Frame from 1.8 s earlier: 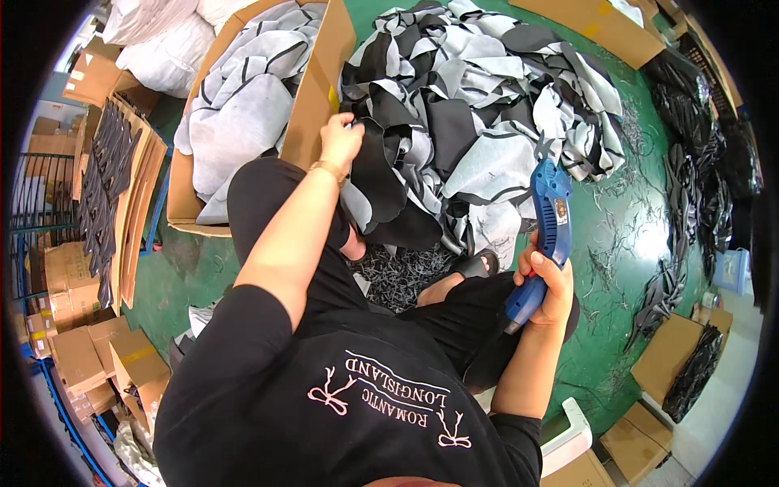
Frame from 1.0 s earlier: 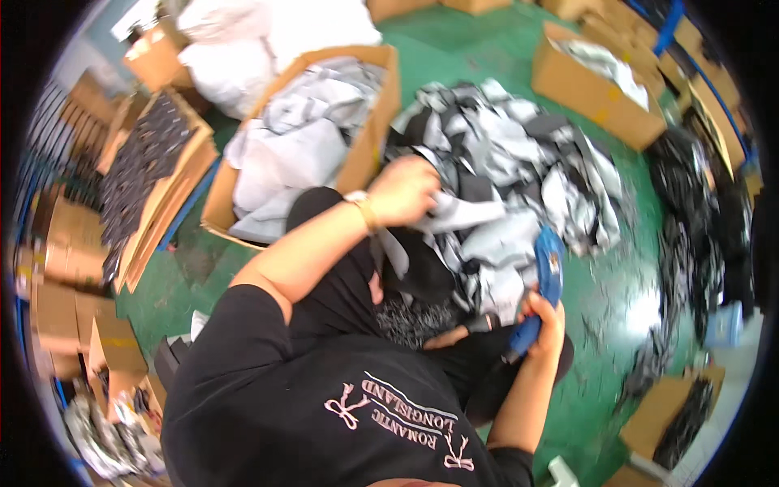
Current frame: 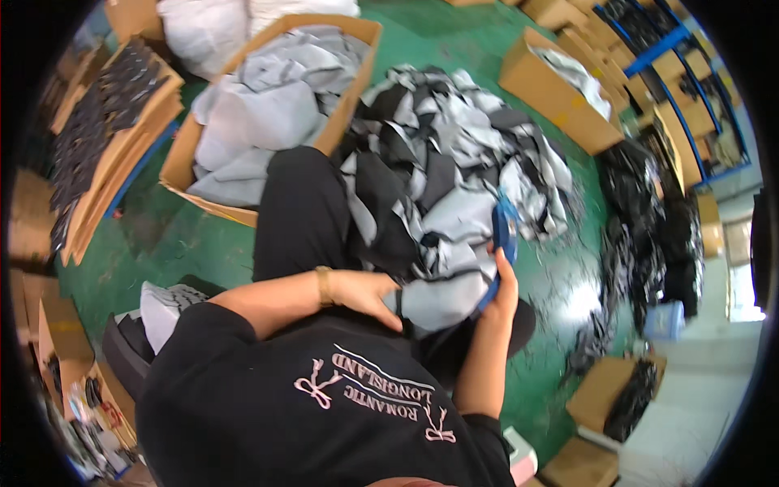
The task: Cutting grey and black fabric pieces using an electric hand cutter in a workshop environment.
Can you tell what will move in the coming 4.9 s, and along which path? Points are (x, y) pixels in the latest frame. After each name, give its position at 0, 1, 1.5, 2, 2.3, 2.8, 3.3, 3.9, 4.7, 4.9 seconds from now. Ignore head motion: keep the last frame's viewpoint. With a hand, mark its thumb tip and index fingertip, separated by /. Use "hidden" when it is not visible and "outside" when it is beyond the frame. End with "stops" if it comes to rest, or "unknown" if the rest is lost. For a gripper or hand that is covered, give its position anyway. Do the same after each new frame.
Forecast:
blue electric hand cutter: (503, 243) (456, 244) (454, 243) (470, 264) (455, 303) (459, 308) (463, 307) (481, 266) (458, 304) (459, 303)
grey and black fabric piece: (441, 302) (419, 228) (416, 235) (411, 232) (407, 213) (411, 217) (413, 220) (426, 245) (414, 214) (415, 216)
left hand: (396, 331)/(408, 317) (404, 203)/(428, 203) (416, 230)/(428, 223) (412, 222)/(418, 225) (414, 219)/(417, 214) (422, 227)/(425, 224) (426, 239)/(430, 227) (428, 262)/(437, 245) (419, 210)/(424, 201) (422, 212)/(428, 203)
right hand: (500, 253)/(488, 248) (430, 263)/(444, 251) (427, 263)/(446, 250) (452, 288)/(461, 272) (441, 328)/(451, 315) (445, 336)/(454, 322) (448, 338)/(455, 319) (453, 292)/(469, 276) (444, 336)/(450, 317) (446, 334)/(451, 316)

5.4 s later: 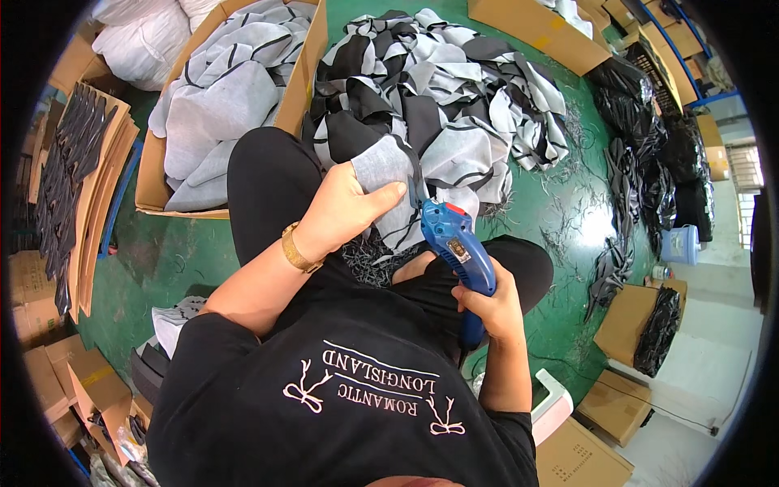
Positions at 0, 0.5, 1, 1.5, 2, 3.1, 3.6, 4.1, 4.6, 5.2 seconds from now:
blue electric hand cutter: (465, 253) (483, 218) (461, 193) (468, 265) (466, 264) (487, 227) (463, 251) (470, 243) (475, 247) (454, 186)
grey and black fabric piece: (396, 183) (412, 202) (412, 218) (402, 207) (407, 211) (387, 176) (388, 182) (395, 172) (395, 187) (417, 231)
left hand: (407, 185)/(409, 178) (415, 217)/(421, 193) (425, 194)/(432, 189) (411, 170)/(422, 164) (421, 185)/(432, 175) (394, 157)/(400, 149) (392, 159)/(398, 150) (404, 181)/(408, 172) (390, 209)/(392, 200) (427, 217)/(438, 207)
right hand: (457, 293)/(460, 271) (465, 256)/(466, 235) (447, 232)/(453, 212) (465, 302)/(456, 285) (461, 303)/(453, 286) (471, 263)/(477, 243) (454, 287)/(461, 262) (461, 281)/(465, 257) (473, 288)/(470, 260) (436, 229)/(451, 202)

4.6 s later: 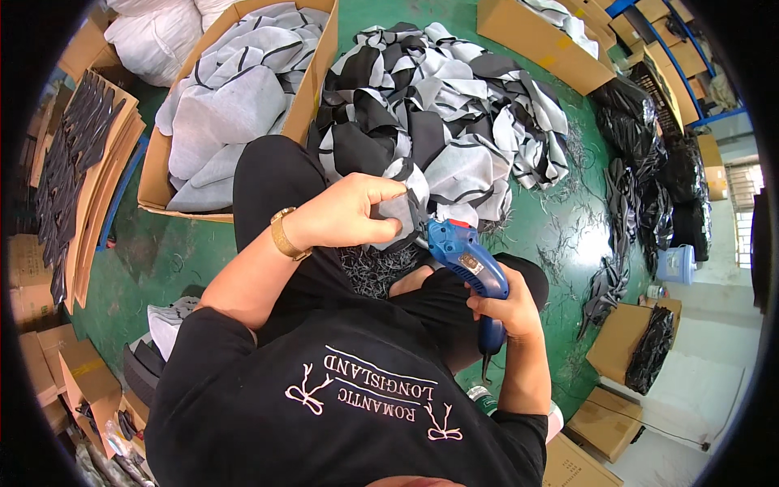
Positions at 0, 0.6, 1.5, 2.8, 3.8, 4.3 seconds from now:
blue electric hand cutter: (473, 265) (457, 205) (469, 269) (461, 213) (472, 275) (487, 232)
grey and black fabric piece: (399, 205) (418, 248) (409, 186) (412, 222) (407, 201) (420, 217)
left hand: (394, 225)/(396, 217) (429, 235)/(440, 225) (417, 188)/(423, 179) (417, 210)/(422, 196) (419, 210)/(420, 193) (425, 243)/(432, 213)
right hand: (470, 305)/(468, 278) (437, 246)/(453, 221) (459, 305)/(462, 286) (443, 251)/(453, 230) (460, 312)/(466, 289) (467, 266)/(470, 249)

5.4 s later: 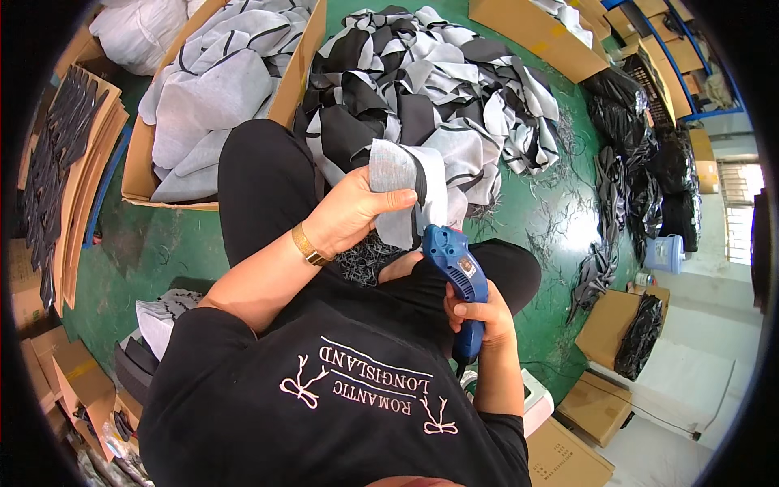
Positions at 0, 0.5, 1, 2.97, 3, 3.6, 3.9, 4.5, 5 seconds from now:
blue electric hand cutter: (461, 273) (482, 221) (461, 209) (498, 213) (501, 212) (503, 198) (505, 200) (503, 197) (492, 197)
grey and black fabric piece: (408, 189) (417, 206) (400, 220) (394, 209) (389, 200) (230, 63) stops
grey and black fabric piece: (344, 136) (344, 136) (344, 136) (344, 136) (344, 136) (344, 136) (346, 158) (384, 132) (428, 208)
left hand: (412, 194)/(419, 176) (423, 220)/(431, 196) (404, 187)/(412, 184) (377, 195)/(388, 177) (374, 181)/(384, 162) (338, 102)/(335, 86) (329, 148)/(326, 139) (386, 153)/(416, 121) (416, 217)/(412, 202)
right hand: (459, 311)/(451, 294) (460, 254)/(463, 236) (446, 244)/(453, 229) (478, 250)/(470, 233) (485, 247)/(478, 230) (494, 222)/(485, 209) (496, 223)/(488, 211) (496, 220)/(483, 201) (473, 234)/(471, 208)

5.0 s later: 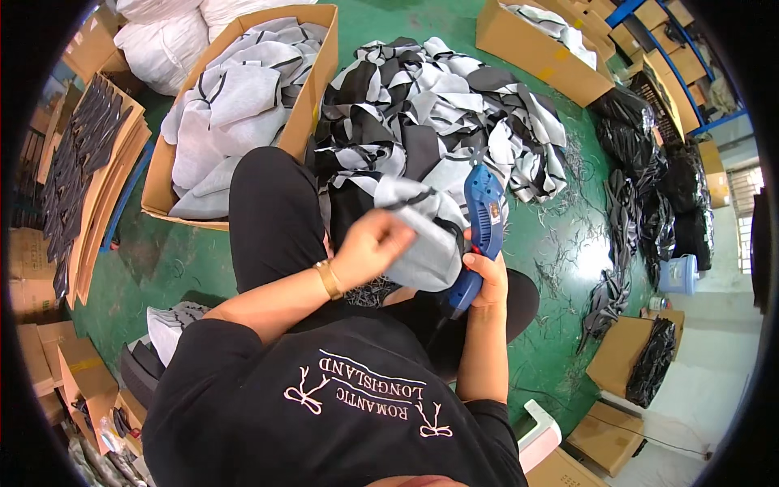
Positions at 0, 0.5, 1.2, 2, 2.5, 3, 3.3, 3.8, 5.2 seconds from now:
blue electric hand cutter: (486, 223) (478, 232) (436, 222) (443, 222) (438, 272) (443, 272) (447, 272) (475, 235) (448, 271)
grey and black fabric piece: (421, 234) (403, 259) (391, 214) (378, 198) (369, 182) (369, 187) (373, 192) (386, 203) (378, 192)
left hand: (409, 242)/(407, 228) (370, 193)/(397, 203) (389, 203)/(402, 208) (395, 210)/(396, 202) (389, 190)/(390, 186) (394, 201)/(397, 193) (395, 210)/(395, 195) (397, 228)/(402, 214) (394, 206)/(398, 196)
right hand: (466, 259)/(467, 234) (459, 277)/(458, 244) (411, 250)/(426, 233) (428, 254)/(438, 236) (427, 306)/(436, 287) (433, 308)/(438, 291) (434, 310)/(440, 290) (449, 269)/(461, 248) (435, 308)/(444, 286)

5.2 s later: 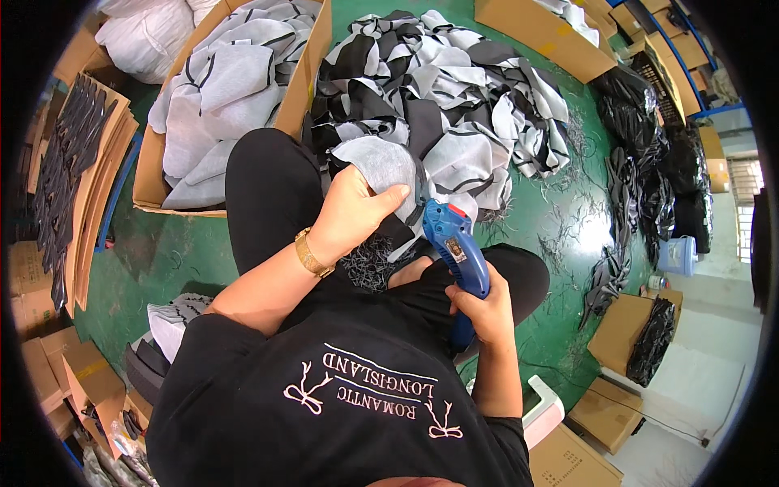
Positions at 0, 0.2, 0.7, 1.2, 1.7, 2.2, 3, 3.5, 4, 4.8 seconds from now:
blue electric hand cutter: (460, 253) (464, 252) (478, 203) (464, 199) (460, 258) (466, 240) (455, 260) (488, 228) (455, 259) (460, 256)
grey and black fabric piece: (389, 174) (395, 179) (406, 187) (407, 211) (399, 200) (404, 208) (399, 212) (399, 207) (395, 194) (392, 200)
left hand: (406, 188)/(409, 177) (408, 194)/(410, 185) (413, 223)/(419, 199) (421, 188)/(426, 176) (408, 176)/(418, 160) (416, 192)/(425, 173) (415, 188)/(421, 168) (401, 171)/(413, 166) (398, 174)/(403, 160) (403, 197)/(406, 180)
right hand: (448, 292)/(456, 268) (452, 292)/(459, 268) (456, 240)/(463, 225) (452, 242)/(454, 219) (455, 296)/(450, 280) (461, 282)/(453, 269) (450, 299)/(446, 287) (471, 266)/(471, 249) (446, 296)/(452, 276) (449, 296)/(452, 275)

